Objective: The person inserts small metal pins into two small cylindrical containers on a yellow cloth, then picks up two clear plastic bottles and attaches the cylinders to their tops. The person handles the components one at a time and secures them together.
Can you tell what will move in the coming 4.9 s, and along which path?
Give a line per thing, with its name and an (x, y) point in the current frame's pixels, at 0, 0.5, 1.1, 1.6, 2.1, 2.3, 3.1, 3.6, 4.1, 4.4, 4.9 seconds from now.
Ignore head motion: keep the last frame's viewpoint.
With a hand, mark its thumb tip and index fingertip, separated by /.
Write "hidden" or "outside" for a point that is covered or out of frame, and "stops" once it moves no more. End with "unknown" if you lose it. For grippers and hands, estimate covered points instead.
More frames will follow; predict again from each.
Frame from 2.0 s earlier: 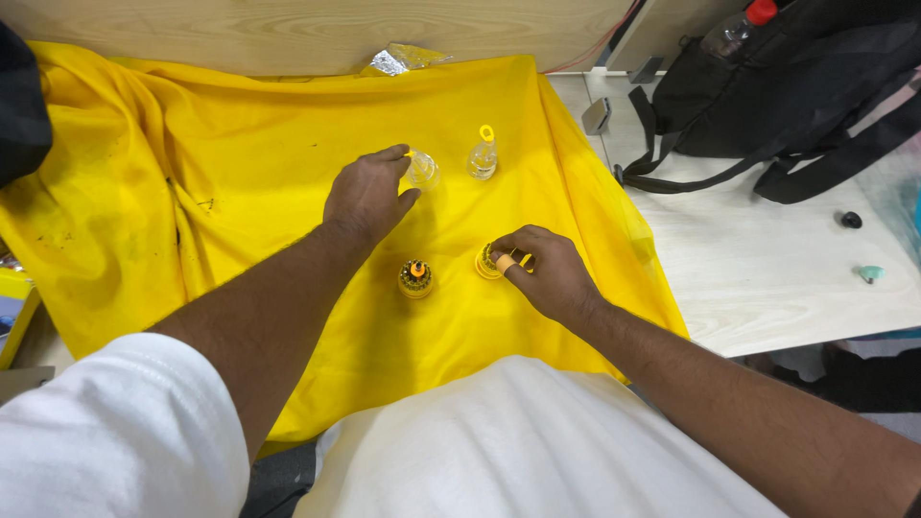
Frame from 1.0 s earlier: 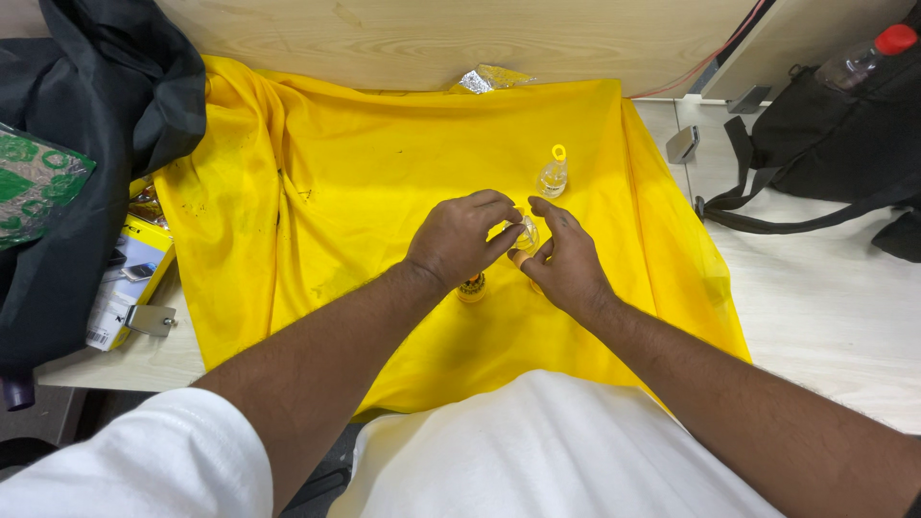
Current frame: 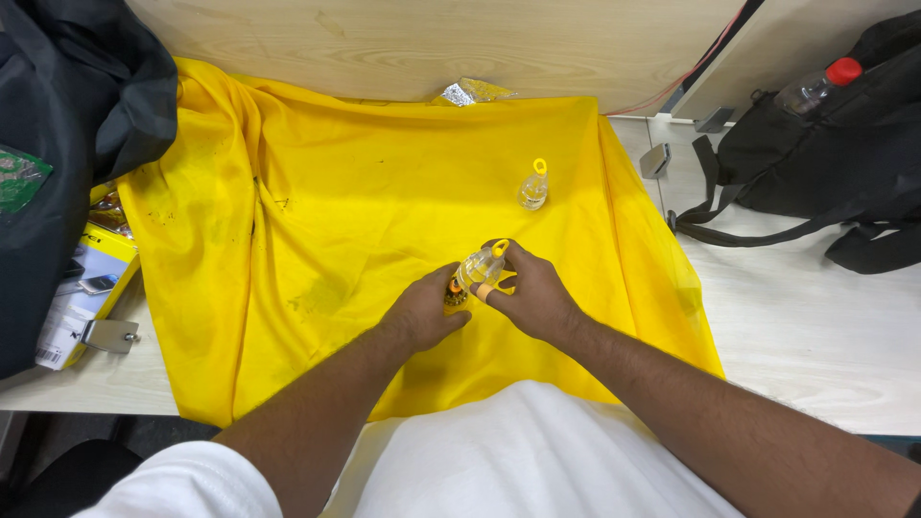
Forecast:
clear plastic cover with yellow loop: (481, 266) (470, 283) (465, 286) (469, 292) (470, 292) (472, 293) (472, 297) stops
yellow cylindrical screwdriver bit holder: (455, 294) (460, 297) (455, 299) (461, 301) (465, 303) stops
left hand: (467, 318)/(455, 264) (471, 308)/(462, 277) (469, 313)/(461, 280) (478, 320)/(465, 280) (477, 321)/(466, 283) (478, 322)/(466, 284) (478, 324)/(466, 291) (478, 326)/(468, 286) (477, 325)/(466, 295) stops
right hand: (478, 288)/(488, 253) (469, 303)/(474, 270) (465, 306)/(468, 268) (472, 314)/(472, 274) (472, 313)/(470, 274) (474, 315)/(470, 275) (475, 318)/(474, 279) (478, 318)/(467, 281) stops

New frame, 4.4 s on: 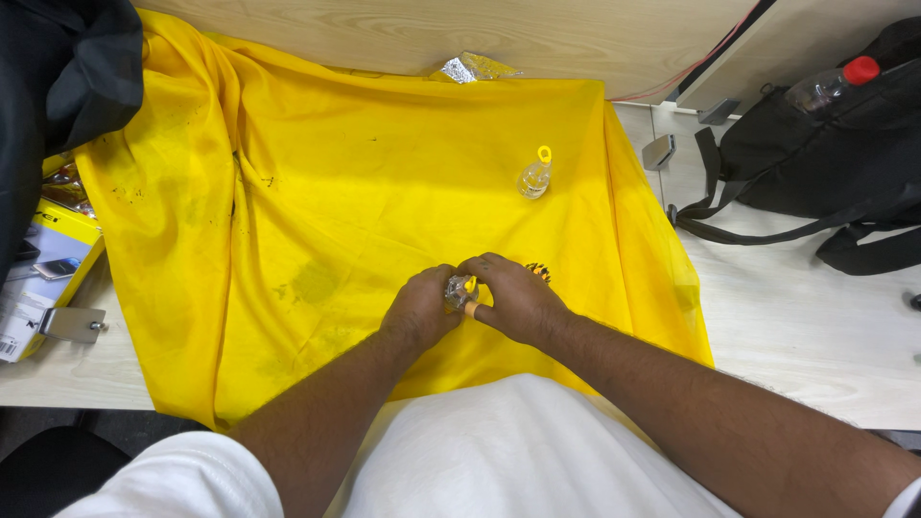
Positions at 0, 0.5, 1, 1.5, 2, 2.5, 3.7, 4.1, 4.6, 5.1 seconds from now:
right hand: (469, 310)/(462, 275) (463, 308)/(461, 274) (469, 310)/(465, 280) (466, 309)/(461, 281) (471, 314)/(462, 283) (467, 313)/(455, 285) (462, 307)/(468, 289) (457, 307)/(471, 292) (460, 305)/(470, 291) (456, 310)/(465, 280)

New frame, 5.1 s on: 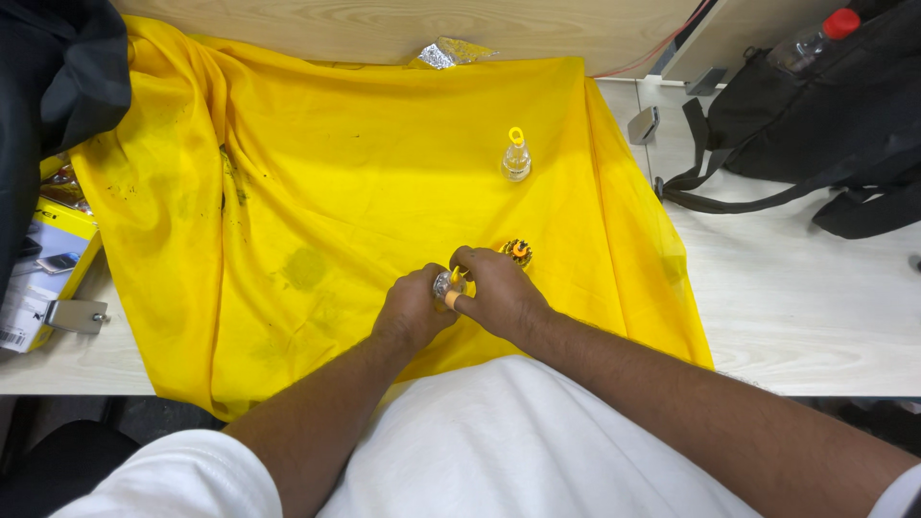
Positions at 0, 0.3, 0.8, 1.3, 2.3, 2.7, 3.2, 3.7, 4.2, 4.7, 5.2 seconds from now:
clear plastic cover with yellow loop: (449, 285) (453, 276) (472, 241) (482, 204) (501, 160) (495, 174) (480, 204) (478, 213) (480, 215) (483, 221) (481, 227)
yellow cylindrical screwdriver bit holder: (443, 292) (447, 291) (462, 276) (472, 251) (487, 222) (485, 230) (473, 249) (468, 254) (467, 256) (467, 259) (464, 263)
left hand: (457, 314)/(445, 282) (467, 310)/(449, 277) (487, 283)/(465, 253) (501, 255)/(477, 234) (491, 219)/(502, 227) (496, 229)/(496, 225) (493, 259)/(474, 231) (491, 264)/(461, 234) (497, 268)/(467, 243) (501, 273)/(467, 240) (495, 277)/(465, 238)
right hand: (447, 299)/(456, 270) (457, 286)/(464, 253) (473, 246)/(483, 211) (485, 204)/(480, 185) (522, 151)/(496, 151) (512, 166)/(487, 158) (487, 204)/(480, 180) (473, 223)/(486, 194) (476, 223)/(491, 196) (481, 241)/(485, 191) (479, 254)/(492, 205)

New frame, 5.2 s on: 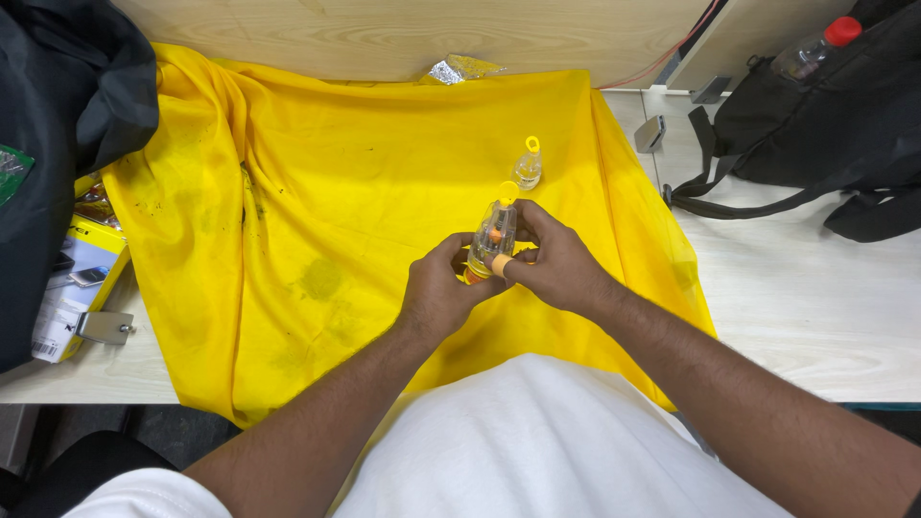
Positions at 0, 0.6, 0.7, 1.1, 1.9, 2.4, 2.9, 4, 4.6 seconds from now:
clear plastic cover with yellow loop: (495, 236) (494, 233) (491, 233) (493, 233) (506, 173) (510, 95) (512, 107) (488, 173) (503, 183)
yellow cylindrical screwdriver bit holder: (479, 270) (479, 269) (479, 270) (479, 269) (494, 223) (504, 161) (504, 172) (476, 216) (481, 226)
left hand: (510, 283)/(480, 247) (508, 283)/(479, 250) (508, 281)/(478, 247) (507, 279)/(477, 245) (510, 228)/(471, 180) (522, 162)/(470, 121) (525, 176)/(475, 125) (505, 223)/(481, 186) (508, 234)/(458, 187)
right hand: (493, 261)/(505, 215) (492, 265)/(504, 210) (496, 262)/(502, 207) (491, 262)/(497, 209) (513, 197)/(494, 161) (541, 95)/(511, 89) (514, 130)/(505, 103) (483, 210)/(500, 168) (480, 217)/(496, 191)

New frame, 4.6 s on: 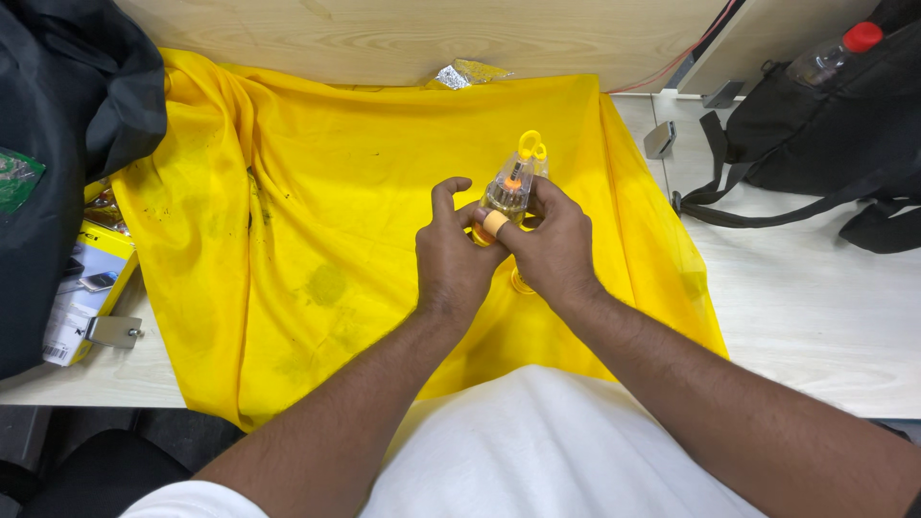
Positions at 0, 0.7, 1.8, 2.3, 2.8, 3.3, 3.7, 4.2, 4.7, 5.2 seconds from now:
clear plastic cover with yellow loop: (511, 187) (480, 261) (436, 274) stops
clear plastic cover with yellow loop: (540, 163) (540, 163) (532, 201) (551, 226) (575, 233) (551, 215) (544, 164) (523, 187) (519, 193) (510, 191)
yellow cylindrical screwdriver bit holder: (488, 229) (478, 278) (443, 287) stops
yellow cylindrical screwdriver bit holder: (522, 282) (522, 282) (522, 282) (522, 282) (549, 266) (522, 258) (510, 236) (502, 240) stops
left hand: (515, 237)/(466, 188) (500, 296)/(471, 258) (451, 334)/(410, 310) (540, 349)/(511, 280) (542, 310)/(535, 271) (539, 285)/(519, 252) (537, 253)/(518, 215) (533, 245)/(511, 205) (532, 244)/(512, 209) (528, 239)/(503, 204)
right hand: (487, 219)/(504, 193) (506, 280)/(515, 241) (547, 212)/(559, 194) (560, 227)/(567, 214) (573, 245)/(582, 228) (559, 220)/(555, 204) (553, 155)/(544, 141) (532, 172)/(520, 162) (524, 186)/(521, 175) (518, 205)/(517, 171)

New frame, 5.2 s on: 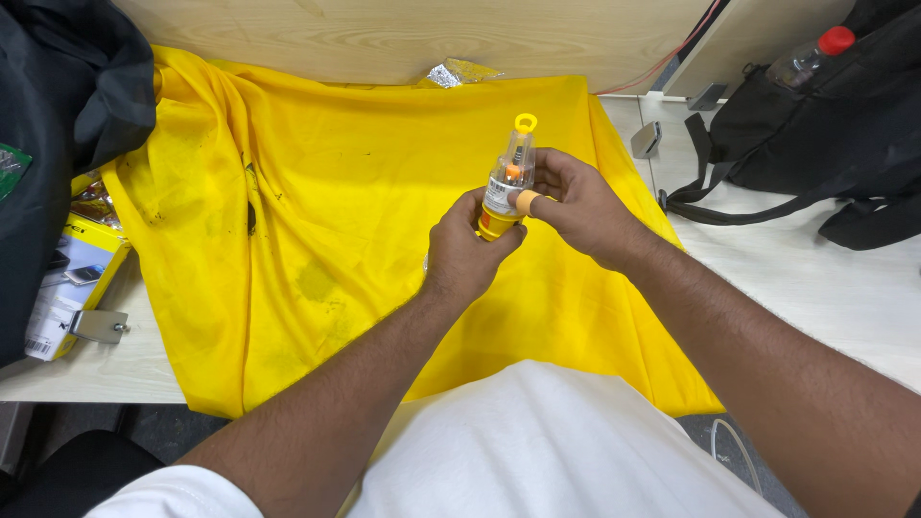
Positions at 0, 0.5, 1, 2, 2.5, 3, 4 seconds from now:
clear plastic cover with yellow loop: (511, 174) (511, 177) (510, 186) (507, 202) (507, 207) (507, 223) (519, 290)
yellow cylindrical screwdriver bit holder: (497, 220) (494, 223) (493, 227) (488, 237) (486, 240) (497, 257) (509, 304)
left hand: (521, 232)/(497, 199) (522, 231)/(496, 201) (520, 235)/(496, 202) (514, 247)/(492, 206) (513, 249)/(488, 213) (519, 264)/(492, 230) (515, 332)/(500, 274)
right hand: (512, 198)/(510, 166) (507, 210)/(509, 172) (505, 220)/(512, 177) (499, 240)/(512, 190) (491, 243)/(519, 197) (493, 257)/(512, 215) (518, 315)/(524, 268)

